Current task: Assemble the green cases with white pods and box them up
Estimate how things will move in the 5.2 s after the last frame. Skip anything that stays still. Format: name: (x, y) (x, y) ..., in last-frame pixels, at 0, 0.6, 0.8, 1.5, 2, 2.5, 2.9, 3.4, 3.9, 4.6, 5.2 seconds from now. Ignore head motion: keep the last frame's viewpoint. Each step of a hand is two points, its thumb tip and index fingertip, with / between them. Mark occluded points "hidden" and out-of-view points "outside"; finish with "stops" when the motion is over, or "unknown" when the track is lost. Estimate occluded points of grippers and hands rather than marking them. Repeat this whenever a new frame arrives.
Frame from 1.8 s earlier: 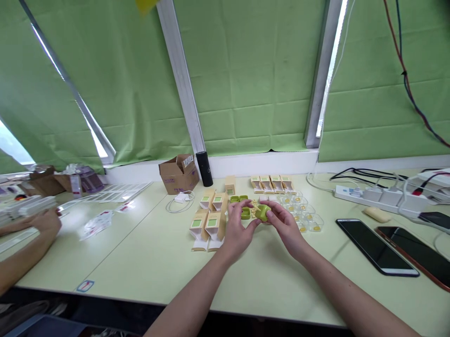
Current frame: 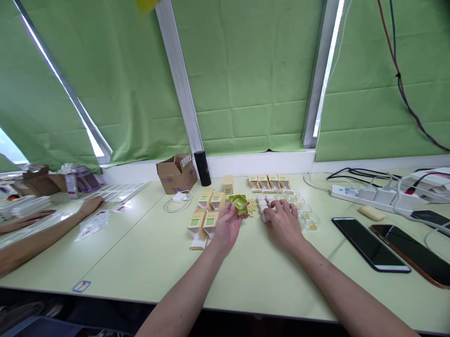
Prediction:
green case: (239, 203) (240, 203) (242, 204) (247, 207) (249, 209) (250, 208) (252, 210) (254, 212) (255, 213) (254, 212) (251, 210)
white pod: (266, 216) (264, 207) (263, 207) (269, 204) (267, 208) (265, 206) (261, 210) (261, 212) (261, 213) (261, 213) (257, 214)
left hand: (236, 204)/(239, 201) (238, 205)/(241, 202) (239, 207)/(242, 202) (243, 209)/(246, 201) (247, 211)/(249, 201) (249, 210)/(248, 200) (252, 211)/(251, 203) (256, 213)/(251, 204) (259, 216)/(253, 208) (260, 222)/(256, 203) (256, 214)/(256, 202)
right hand: (273, 220)/(266, 215) (269, 206)/(265, 202) (267, 208)/(262, 205) (272, 206)/(270, 199) (268, 214)/(267, 198) (267, 206)/(266, 201) (260, 208)/(259, 205) (259, 210)/(258, 207) (259, 211)/(256, 207) (259, 211)/(260, 211) (258, 221)/(253, 210)

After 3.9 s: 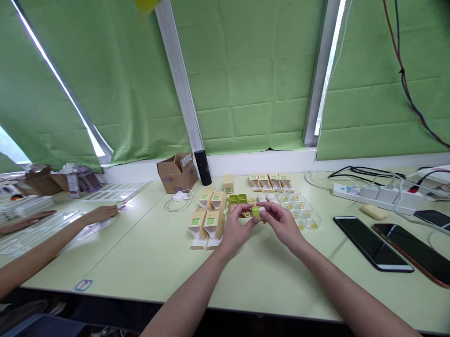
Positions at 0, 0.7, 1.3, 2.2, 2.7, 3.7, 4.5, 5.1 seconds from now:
white pod: (262, 213) (261, 213) (258, 213) (259, 215) (256, 216) (256, 214) (259, 203) hidden
left hand: (260, 216)/(254, 208) (261, 221)/(257, 202) (257, 213)/(256, 201) (256, 213)/(258, 203) (262, 216)/(259, 204) (259, 213)/(259, 204) (253, 214)/(250, 197) (257, 217)/(254, 202)
right hand: (259, 210)/(257, 206) (259, 211)/(260, 210) (259, 220)/(254, 209) (263, 219)/(252, 210) (262, 222)/(254, 206) (261, 221)/(253, 206) (260, 212)/(264, 205) (260, 215)/(261, 209)

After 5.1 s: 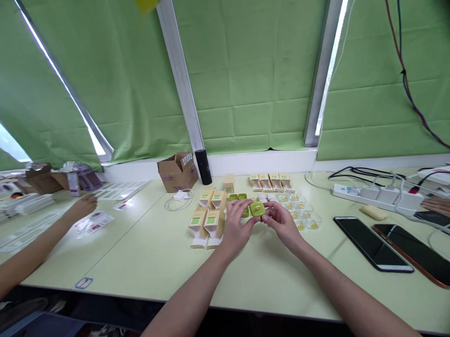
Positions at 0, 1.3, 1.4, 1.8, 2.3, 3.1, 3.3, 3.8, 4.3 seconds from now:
green case: (257, 209) (252, 207) (252, 207) (243, 204) stops
white pod: hidden (258, 209) (257, 209) (247, 201) (246, 201) (245, 200) stops
clear plastic cover: (300, 224) (300, 224) (300, 224) (301, 224) (301, 224) (269, 225) (264, 209) (265, 208) (264, 213)
left hand: (258, 216)/(255, 202) (255, 213)/(258, 207) (253, 212)/(256, 206) (243, 204)/(241, 205) (243, 204)/(241, 205) (241, 203)/(240, 203) stops
right hand: (260, 214)/(261, 209) (260, 214)/(260, 204) (259, 215)/(260, 202) (279, 201)/(279, 199) (306, 223)/(299, 226) (270, 230)/(265, 219) (269, 207)/(258, 204) (268, 211)/(265, 199) (261, 227)/(260, 207)

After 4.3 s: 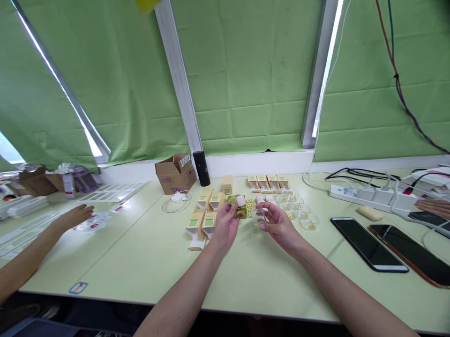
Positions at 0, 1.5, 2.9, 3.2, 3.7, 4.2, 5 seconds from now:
green case: (238, 204) (249, 207) (255, 210) (255, 208) stops
left hand: (238, 204)/(237, 203) (251, 212)/(250, 208) (254, 217)/(250, 202) (260, 221)/(251, 203) (258, 217)/(251, 203) (258, 217)/(249, 200) (255, 214)/(252, 204)
right hand: (259, 228)/(258, 208) (258, 214)/(256, 210) (258, 215)/(260, 203) (257, 214)/(259, 203) (257, 215)/(258, 203) (264, 210)/(264, 204) (270, 209)/(270, 201)

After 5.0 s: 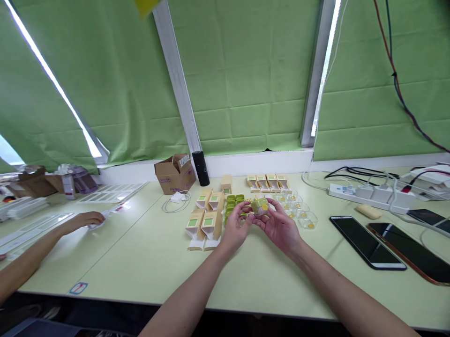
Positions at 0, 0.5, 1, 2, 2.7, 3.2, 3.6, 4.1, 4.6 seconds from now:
green case: (257, 205) (254, 213) (250, 216) (254, 223) stops
clear plastic cover: (261, 206) (256, 214) (252, 217) (254, 227) (255, 230) stops
left hand: (254, 213)/(251, 204) (261, 225)/(251, 203) (254, 221)/(247, 208) (256, 233)/(259, 218) (257, 236)/(259, 223) (247, 210)/(246, 202) (248, 197)/(250, 193) (249, 199)/(255, 196) (250, 202)/(256, 198)
right hand: (268, 209)/(268, 200) (264, 216)/(266, 201) (273, 204)/(271, 200) (279, 199)/(278, 198) (278, 199)/(275, 198) (276, 199)/(272, 201) (274, 198)/(269, 212) (266, 206)/(266, 216) (267, 203)/(265, 215)

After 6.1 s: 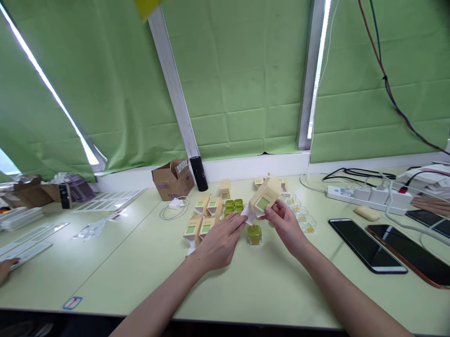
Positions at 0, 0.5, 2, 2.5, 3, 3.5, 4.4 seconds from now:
small tan box with green label: (264, 198) (261, 206) (243, 204) (250, 208) stops
left hand: (235, 238)/(252, 224) (247, 219)/(245, 194) (241, 213)/(239, 200) (248, 216)/(241, 203) (254, 225)/(249, 208) stops
right hand: (265, 207)/(264, 197) (261, 217)/(266, 199) (262, 220)/(263, 201) (258, 223)/(253, 210) stops

